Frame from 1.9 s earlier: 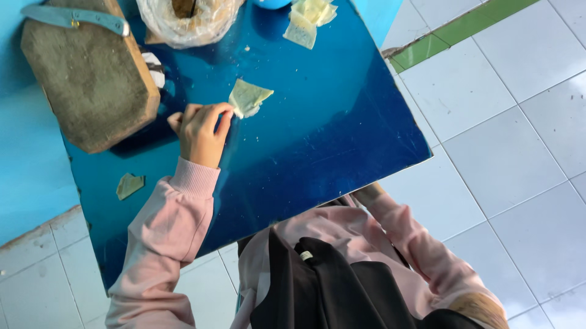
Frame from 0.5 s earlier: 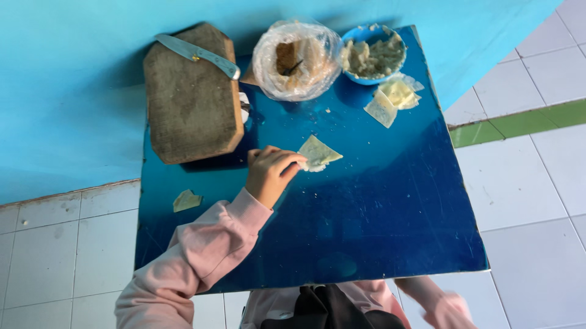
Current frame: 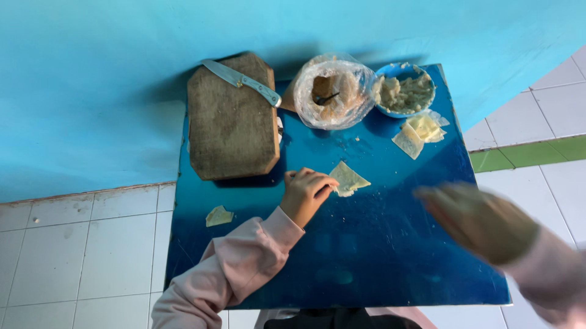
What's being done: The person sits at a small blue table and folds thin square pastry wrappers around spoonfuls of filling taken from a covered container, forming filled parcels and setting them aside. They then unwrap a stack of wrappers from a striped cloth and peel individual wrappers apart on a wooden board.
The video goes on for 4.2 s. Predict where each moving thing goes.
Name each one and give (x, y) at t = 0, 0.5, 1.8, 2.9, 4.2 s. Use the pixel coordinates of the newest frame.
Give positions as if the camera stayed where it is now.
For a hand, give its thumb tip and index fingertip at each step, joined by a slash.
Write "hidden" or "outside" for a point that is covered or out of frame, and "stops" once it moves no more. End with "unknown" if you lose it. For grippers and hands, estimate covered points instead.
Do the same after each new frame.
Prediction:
small metal spoon: (328, 98) (328, 98) (330, 102) (342, 89) (352, 176)
right hand: (432, 215)/(420, 195) (344, 97)/(331, 88) (340, 103)/(336, 99) (353, 90)/(347, 85) (369, 178)/(361, 174)

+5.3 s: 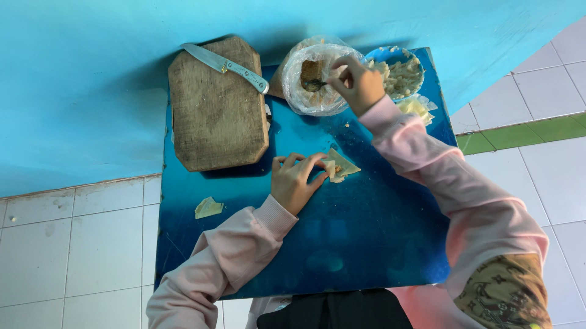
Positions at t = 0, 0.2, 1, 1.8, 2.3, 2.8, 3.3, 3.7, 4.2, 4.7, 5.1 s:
left hand: (328, 172)/(325, 157) (328, 174)/(327, 166) (323, 181)/(333, 172) (322, 179)/(332, 172) (324, 179)/(332, 173) (322, 179)/(331, 172) (333, 185)/(329, 174) (330, 172)/(328, 168) (329, 174)/(326, 170) (328, 168)/(326, 165) (327, 168)/(324, 164)
right hand: (329, 79)/(332, 68) (326, 99)/(334, 74) (358, 169)/(347, 162) (349, 169)/(346, 155) (348, 170)/(339, 164) (351, 174)/(342, 167) (344, 177)/(340, 169) (344, 167)/(341, 159) (346, 175)/(340, 165) (344, 169)/(340, 162) (343, 164)/(342, 158)

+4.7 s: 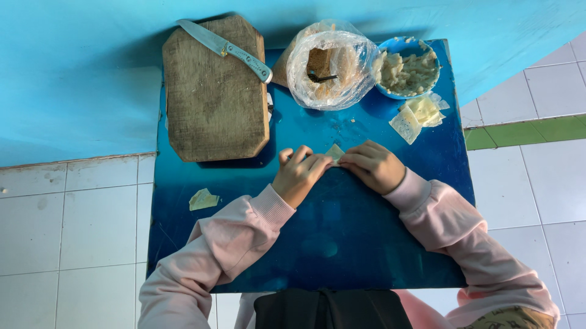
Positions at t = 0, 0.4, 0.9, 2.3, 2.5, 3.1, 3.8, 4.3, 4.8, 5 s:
small pastry wrapper with filling: (335, 156) (333, 157) (334, 156) (334, 154) (333, 154) (333, 151) (333, 148) (329, 140) (350, 150) (378, 234)
left hand: (329, 166)/(327, 163) (328, 165)/(325, 161) (329, 164)/(325, 162) (329, 159)/(326, 157) (329, 158)/(325, 157) (331, 156)/(326, 153) (329, 153)/(326, 147) (323, 147)/(328, 130) (312, 148)/(315, 138) (311, 151)/(317, 142)
right hand: (346, 167)/(342, 160) (345, 162)/(345, 156) (344, 162)/(343, 155) (343, 157)/(338, 150) (345, 158)/(336, 153) (341, 159)/(336, 151) (340, 155)/(336, 147) (340, 150)/(334, 136) (356, 158)/(358, 146) (394, 244)/(392, 231)

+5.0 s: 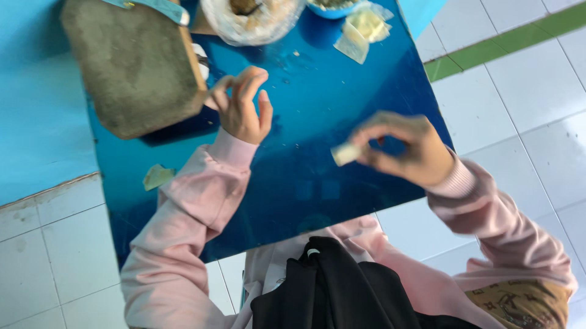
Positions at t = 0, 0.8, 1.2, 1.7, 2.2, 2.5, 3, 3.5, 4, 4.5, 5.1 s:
wooden cutting board: (133, 62) (133, 62) (133, 62) (133, 62) (143, 53) (144, 53) (150, 78) (204, 147) (289, 133) (298, 143) (301, 149)
kitchen knife: (146, 4) (146, 4) (146, 4) (146, 4) (146, 4) (146, 4) (136, 6) (218, 125) (308, 128) (318, 127) (323, 135)
left hand: (260, 91)/(261, 75) (256, 84)/(255, 72) (264, 88)/(264, 75) (271, 117)/(256, 95) (166, 107)/(181, 105) (164, 101)/(178, 103) (169, 119)/(169, 123) (184, 172)/(183, 162) (232, 154)/(235, 139) (241, 160)/(237, 165) (242, 162)/(226, 178)
right hand: (365, 159)/(359, 145) (370, 169)/(362, 156) (365, 132)/(355, 120) (348, 100)/(338, 92) (346, 114)/(341, 102) (260, 69)/(246, 47) (177, 29)/outside (260, 120)/(247, 101) (347, 127)/(343, 110) (355, 131)/(352, 113) (362, 141)/(360, 124)

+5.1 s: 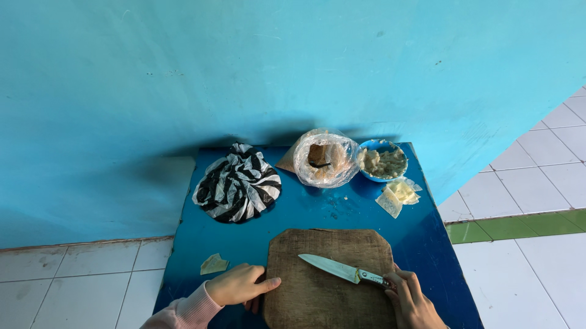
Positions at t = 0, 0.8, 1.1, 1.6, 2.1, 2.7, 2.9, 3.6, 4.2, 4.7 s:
kitchen knife: (353, 273) (363, 222) (359, 220) stops
black and white striped bag: (237, 186) (245, 183) (248, 183) (233, 181) (250, 178) (254, 199) (254, 198) (252, 202) (256, 203) (266, 200)
left hand: (276, 278)/(256, 289) (233, 180)/(217, 169) (235, 177)/(229, 177) (262, 213)/(259, 209) (243, 193)/(236, 172) (282, 242)/(266, 240) (260, 210)/(258, 207) (235, 231)/(219, 186) (238, 210)/(240, 190) (264, 207)/(252, 189)
right hand: (389, 290)/(388, 273) (390, 237)/(388, 220) (361, 232)/(356, 220) (265, 201)/(244, 185) (303, 187)/(299, 185) (276, 206)/(262, 197) (267, 226)/(253, 211) (263, 202)/(252, 192) (267, 205)/(252, 185) (297, 190)/(287, 182)

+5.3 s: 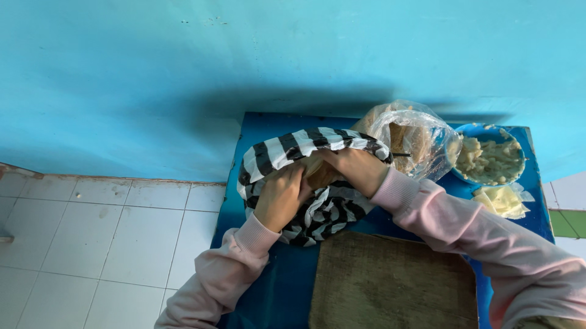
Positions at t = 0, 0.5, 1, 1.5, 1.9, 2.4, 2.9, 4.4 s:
black and white striped bag: (309, 185) (306, 183) (302, 181) (308, 171) (304, 173) (301, 178) (306, 184) (318, 176)
stack of round pastry wrappers: (312, 165) (303, 169) (295, 158) (296, 136) (293, 140) (291, 162) (430, 273) outside
left hand: (304, 181)/(301, 168) (300, 186)/(290, 165) (291, 165)/(286, 158) (326, 205)/(308, 177) (300, 225)/(297, 185) (316, 191)/(305, 166) (264, 217)/(229, 180) (309, 164)/(299, 154)
right hand: (334, 166)/(314, 150) (325, 171)/(309, 150) (300, 161)/(293, 149) (309, 129)/(311, 118) (309, 135)/(313, 123) (319, 143)/(321, 128) (459, 291)/(462, 279) (319, 160)/(330, 118)

